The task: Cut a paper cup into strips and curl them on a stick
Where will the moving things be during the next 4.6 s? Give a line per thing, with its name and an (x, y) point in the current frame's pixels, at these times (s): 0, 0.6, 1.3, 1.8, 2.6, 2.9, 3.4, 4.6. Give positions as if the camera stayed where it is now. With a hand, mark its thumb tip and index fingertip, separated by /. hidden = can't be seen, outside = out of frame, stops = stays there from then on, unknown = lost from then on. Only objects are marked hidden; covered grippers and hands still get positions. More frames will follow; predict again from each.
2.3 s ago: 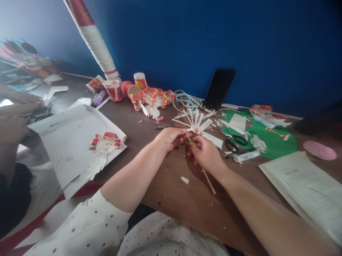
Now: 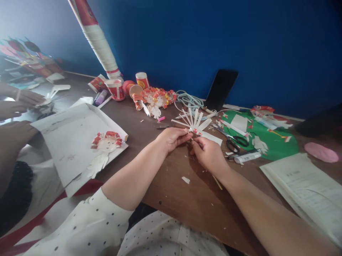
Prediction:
thin wooden stick: (214, 177) (212, 176) hidden hidden (193, 142) stops
right hand: (192, 141)/(190, 147) (191, 141)/(188, 147) (193, 144)/(189, 140) (194, 143)/(191, 139) (193, 143)/(190, 139) (193, 143)/(190, 140) (193, 144)/(191, 142) (194, 143)/(194, 144)

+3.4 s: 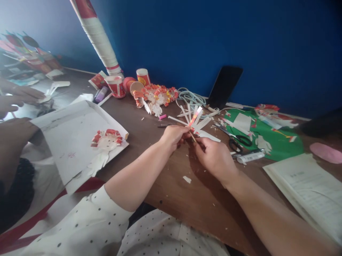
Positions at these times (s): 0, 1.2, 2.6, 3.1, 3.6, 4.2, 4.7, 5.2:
paper cup cut into a fan of strips: (193, 126) (194, 126) (196, 128) (194, 117) (196, 119) (199, 123) stops
thin wooden stick: (194, 140) (195, 139) (227, 130) hidden hidden (221, 148) (212, 160) (212, 158)
left hand: (191, 128)/(189, 131) (191, 124)/(191, 127) (187, 120)/(190, 131) (185, 118)/(192, 130) (192, 127)/(194, 130) (192, 133)/(193, 130) (192, 136)/(197, 128) (192, 132)/(199, 126)
right hand: (195, 143)/(193, 141) (196, 142)/(195, 143) (236, 138)/(230, 134) (197, 122)/(193, 124) (193, 128)/(187, 128) (210, 134)/(203, 130) (197, 143)/(193, 146) (196, 139)/(195, 142)

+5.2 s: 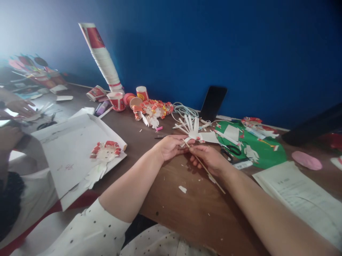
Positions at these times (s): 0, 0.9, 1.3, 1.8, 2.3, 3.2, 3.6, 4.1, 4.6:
paper cup cut into a fan of strips: (193, 134) (194, 135) (200, 134) (201, 136) stops
right hand: (190, 149)/(189, 152) (190, 151)/(185, 144) (195, 147)/(192, 140) (194, 148)/(191, 141) (195, 148)/(191, 141) (196, 149)/(191, 140) (194, 151)/(189, 141) (192, 151)/(187, 144) (191, 150)/(188, 147)

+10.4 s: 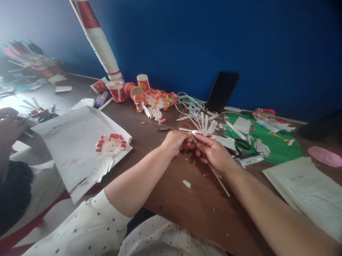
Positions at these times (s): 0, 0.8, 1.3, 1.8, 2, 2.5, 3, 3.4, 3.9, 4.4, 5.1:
thin wooden stick: (211, 166) (211, 168) (209, 173) stops
left hand: (191, 133)/(192, 135) (195, 133)/(195, 136) (193, 135)/(192, 138) (195, 134)/(190, 138) (196, 133)/(191, 137) (195, 133)/(191, 137) (197, 132)/(193, 140) (196, 132)/(195, 139) (196, 134)/(194, 138) (196, 131)/(191, 140) (199, 130)/(193, 140)
right hand: (195, 144)/(191, 133) (196, 144)/(192, 133) (194, 147)/(189, 141) (195, 148)/(192, 139) (196, 147)/(194, 138) (197, 149)/(194, 135) (197, 148)/(193, 135) (196, 148)/(194, 136) (195, 147)/(194, 138) (195, 148)/(194, 136) (197, 150)/(194, 135)

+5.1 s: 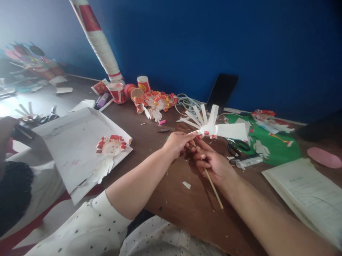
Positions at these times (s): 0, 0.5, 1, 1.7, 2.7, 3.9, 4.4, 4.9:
paper cup cut into a fan of strips: (208, 129) (209, 131) (208, 133) (206, 136) (207, 133) (211, 129) (208, 129) (210, 132)
left hand: (199, 131)/(192, 142) (193, 136)/(195, 142) (192, 137)/(195, 140) (194, 138)/(195, 141) (196, 133)/(194, 142) (200, 132)/(198, 137) stops
right hand: (196, 151)/(194, 137) (198, 150)/(195, 138) (196, 150)/(195, 139) (195, 149)/(196, 142) (197, 147)/(196, 139) (197, 146)/(198, 137) (201, 140)/(199, 136) (201, 140)/(200, 137)

